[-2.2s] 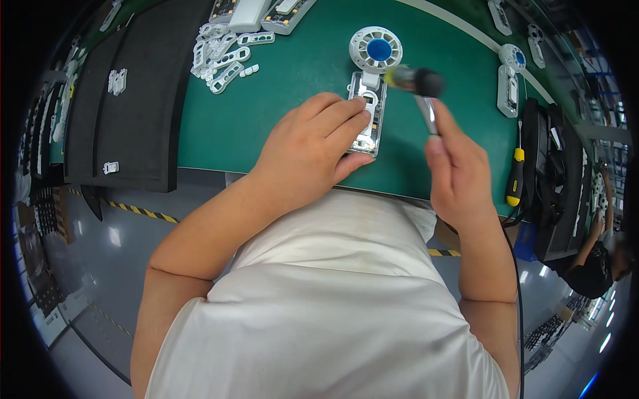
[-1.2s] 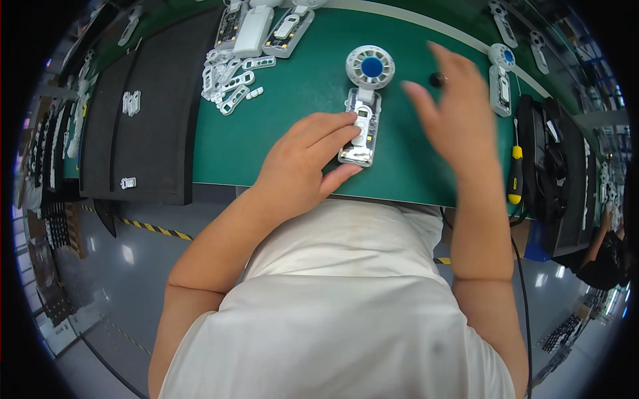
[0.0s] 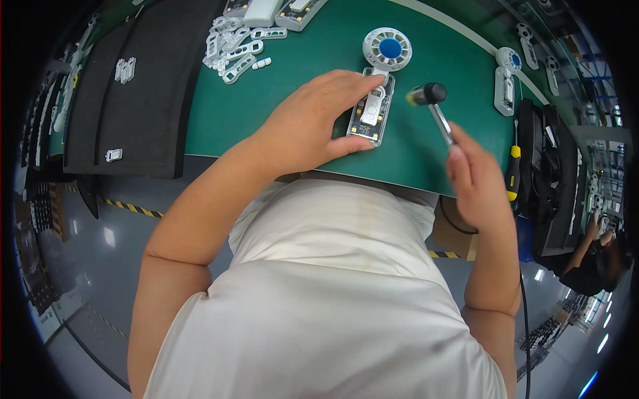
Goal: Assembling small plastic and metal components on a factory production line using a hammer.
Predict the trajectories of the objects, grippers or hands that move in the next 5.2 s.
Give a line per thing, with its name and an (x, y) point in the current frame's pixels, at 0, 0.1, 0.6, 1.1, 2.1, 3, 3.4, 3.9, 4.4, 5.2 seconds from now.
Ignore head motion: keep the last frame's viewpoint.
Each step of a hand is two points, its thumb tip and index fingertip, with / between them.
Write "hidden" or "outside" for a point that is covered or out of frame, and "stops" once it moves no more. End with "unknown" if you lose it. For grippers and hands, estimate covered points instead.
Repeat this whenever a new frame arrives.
small mallet with black handle: (448, 138) (465, 125) (474, 129) stops
white handheld fan with blue center: (376, 85) (387, 82) (457, 60) (464, 75) (453, 78) outside (516, 32) stops
white handheld fan with blue center: hidden hidden hidden hidden hidden (496, 2) outside (465, 5) (387, 80) (394, 83)
white plastic button cover plate: (129, 70) (129, 70) (129, 70) (129, 70) (129, 70) (129, 70) (129, 70) (127, 65) (204, 28) (420, 124)
left hand: (367, 144)/(380, 79) (366, 141)/(369, 72) (369, 119)/(352, 68) (378, 103)/(384, 96) (366, 114)/(378, 94) (362, 138)/(364, 83) (330, 164)/(335, 134) (147, 72)/(143, 72) (191, 38)/(197, 43) (385, 139)/(385, 89)
right hand: (447, 152)/(442, 127) (461, 136)/(464, 112) (382, 48)/(409, 10) (397, 48)/(417, 23) (389, 51)/(413, 21) (414, 14)/outside outside/(476, 2) (487, 44)/(474, 10) (381, 123)/(400, 78) (417, 146)/(423, 114)

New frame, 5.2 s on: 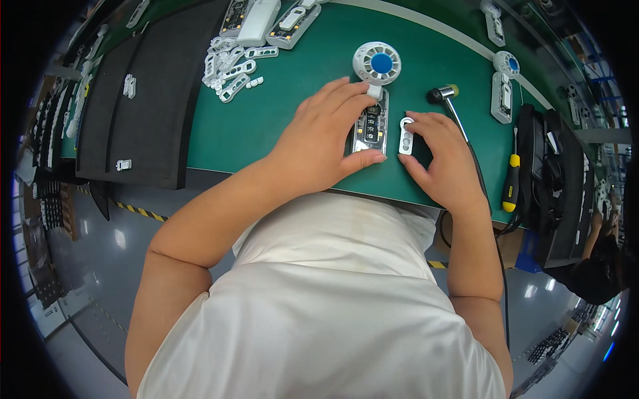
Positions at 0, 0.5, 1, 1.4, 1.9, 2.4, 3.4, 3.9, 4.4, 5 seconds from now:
white plastic button cover plate: (406, 136) (405, 131) (371, 115) (368, 114) (378, 127) (387, 134) (398, 124) (391, 124) (376, 129) (382, 130)
small white button strip: hidden hidden hidden hidden hidden hidden hidden (304, 133) (271, 111) (268, 115)
left hand: (372, 152)/(370, 102) (373, 154)/(374, 106) (377, 155)/(374, 80) (376, 154)/(372, 78) (385, 128)/(400, 130) (357, 111)/(380, 128) (381, 123)/(387, 85) (315, 79)/(329, 75) (278, 117)/(275, 108) (270, 116)/(263, 111)
right hand: (407, 158)/(411, 125) (406, 156)/(411, 126) (380, 142)/(382, 113) (381, 138)/(381, 107) (370, 162)/(399, 98) (378, 156)/(399, 98) (379, 140)/(406, 92) (376, 145)/(400, 92) (383, 149)/(402, 101) (379, 150)/(401, 104)

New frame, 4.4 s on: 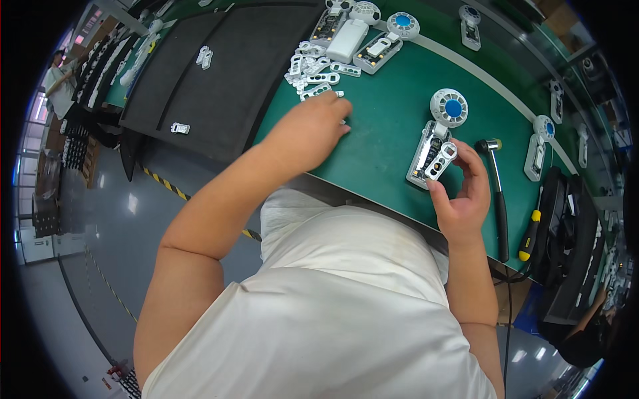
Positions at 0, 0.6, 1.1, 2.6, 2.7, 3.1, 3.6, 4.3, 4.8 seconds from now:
white plastic button cover plate: (440, 161) (443, 160) (442, 172) (452, 178) (452, 178) (452, 175) (462, 176) (458, 175) (455, 177)
small white button strip: (342, 123) (339, 126) (439, 178) (449, 183) (449, 183) (449, 180) (458, 181) (454, 180) (451, 181)
left hand: (346, 130)/(345, 121) (339, 127)/(332, 121) (441, 169)/(433, 165) (449, 182)/(445, 190) (449, 182)/(445, 190) (451, 179)/(449, 184) (450, 184)/(454, 175) (450, 188)/(450, 184) (449, 188)/(446, 186)
right hand: (431, 181)/(456, 144) (428, 181)/(456, 145) (425, 187)/(458, 157) (429, 192)/(465, 164) (428, 192)/(464, 164) (430, 190)/(464, 161) (436, 194)/(474, 161) (433, 193)/(472, 161) (429, 193)/(468, 163)

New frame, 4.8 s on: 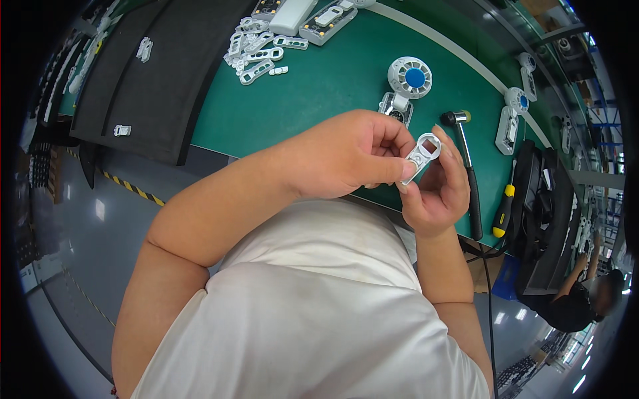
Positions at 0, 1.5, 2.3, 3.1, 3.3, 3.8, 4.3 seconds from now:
small mallet with black handle: (470, 169) (470, 169) (470, 169) (464, 164) (467, 175) (437, 183) (451, 186)
white handheld fan with blue center: (399, 104) (404, 106) (503, 115) (397, 81) (390, 80) (394, 87) (380, 67)
white plastic button cover plate: (420, 158) (491, 169) (468, 158) (387, 106) (381, 103) (383, 112) (370, 94)
small white button strip: (416, 164) (483, 174) hidden hidden hidden hidden hidden
left hand: (414, 171)/(410, 168) (384, 134)/(376, 92) (489, 120)/(495, 72) (391, 139)/(402, 77) (385, 135)/(394, 80) (383, 140)/(400, 84) (367, 95)/(384, 75)
right hand: (392, 175)/(435, 141) (450, 185)/(509, 174) (431, 170)/(484, 165) (458, 163)/(479, 149) (459, 182)/(464, 163) (434, 195)/(437, 149) (450, 197)/(454, 157)

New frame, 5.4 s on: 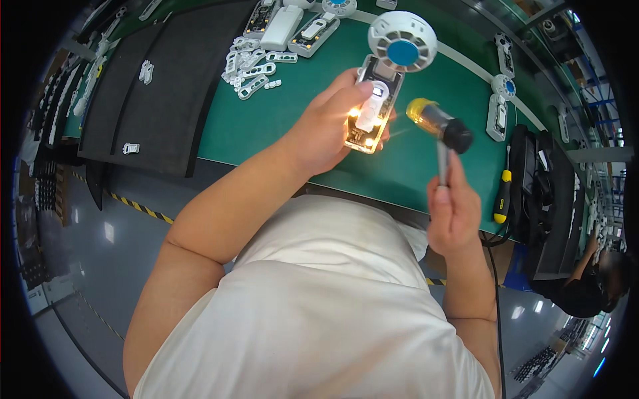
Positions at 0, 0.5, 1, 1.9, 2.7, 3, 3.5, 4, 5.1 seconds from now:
small mallet with black handle: (444, 180) (440, 177) (444, 178) (445, 165) (458, 164) (457, 162) (440, 163) (433, 162) (436, 156)
white handheld fan with blue center: (383, 78) (380, 79) (384, 90) (381, 98) (384, 95) (382, 95) (381, 94) stops
left hand: (362, 85)/(384, 85) (364, 108)/(382, 85) (375, 112)/(383, 96) (348, 155)/(363, 130) (357, 151)/(365, 119) (358, 152)/(365, 118) (362, 153)/(366, 119) (364, 156)/(367, 121) (361, 157)/(368, 127)
right hand: (442, 184)/(443, 142) (442, 183)/(442, 148) (443, 184)/(444, 151) (427, 176)/(422, 128) (460, 176)/(456, 143) (462, 176)/(457, 145) (443, 178)/(437, 141) (438, 176)/(432, 141) (440, 172)/(434, 135)

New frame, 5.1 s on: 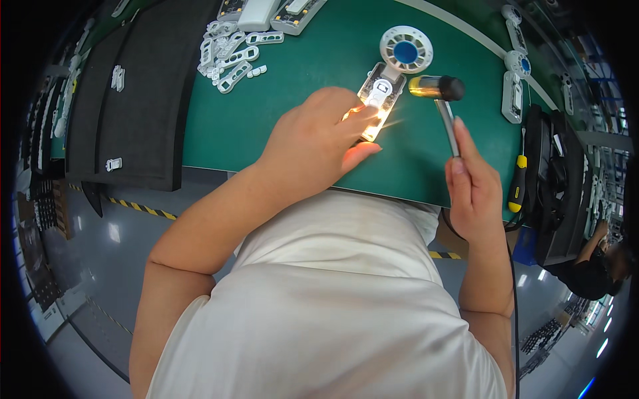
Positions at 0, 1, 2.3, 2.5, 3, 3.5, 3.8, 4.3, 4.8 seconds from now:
small mallet with black handle: (455, 150) (459, 153) (482, 149) stops
white handheld fan with blue center: (388, 80) (397, 78) (409, 84) (395, 39) outside stops
handheld fan with soccer-ball head: hidden hidden outside outside outside (485, 2) (400, 62) (389, 82) (387, 72)
white plastic button cover plate: hidden hidden hidden hidden (107, 82) (107, 82) (107, 82) (134, 70) (345, 110)
left hand: (367, 147)/(375, 113) (368, 144)/(373, 104) (347, 144)/(338, 83) unknown
right hand: (456, 162)/(450, 120) (457, 164)/(454, 125) (369, 145)/(377, 96) (364, 98)/(361, 75) outside (495, 43)/(491, 19) (409, 123)/(410, 86) (365, 144)/(382, 91) (347, 156)/(370, 113)

